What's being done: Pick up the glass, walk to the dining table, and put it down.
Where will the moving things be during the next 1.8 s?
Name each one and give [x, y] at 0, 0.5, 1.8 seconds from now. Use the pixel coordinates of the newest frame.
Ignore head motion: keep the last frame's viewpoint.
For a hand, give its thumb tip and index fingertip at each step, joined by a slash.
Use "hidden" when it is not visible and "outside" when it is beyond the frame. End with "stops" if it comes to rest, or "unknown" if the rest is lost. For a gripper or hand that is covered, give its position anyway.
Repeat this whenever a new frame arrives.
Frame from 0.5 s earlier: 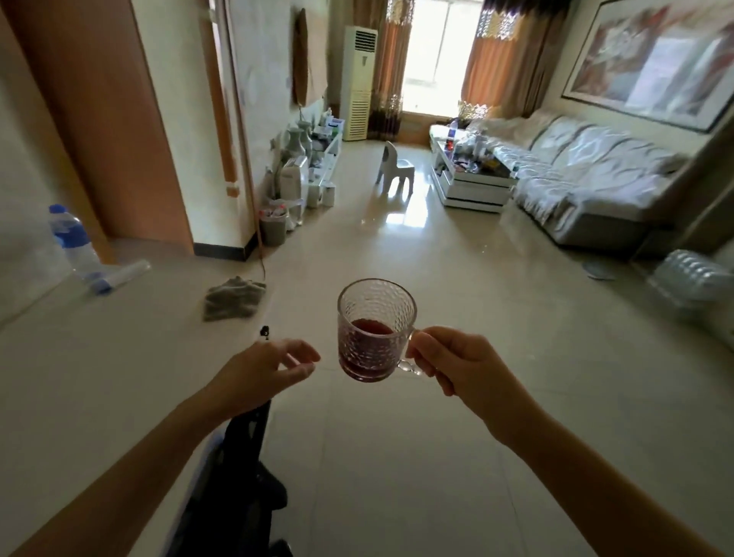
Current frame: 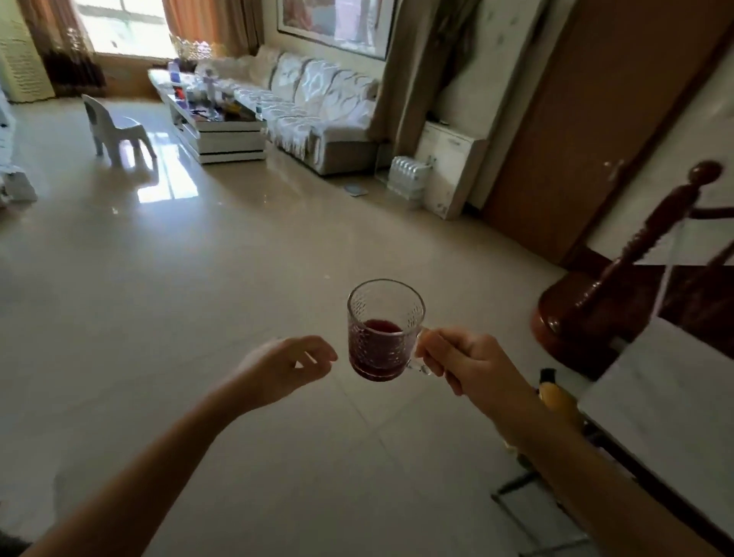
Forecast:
textured clear glass mug: [385, 331] [731, 404] outside
left hand: [332, 365]/[339, 363] [598, 394]/[606, 396] outside
right hand: [424, 333]/[413, 357] outside outside

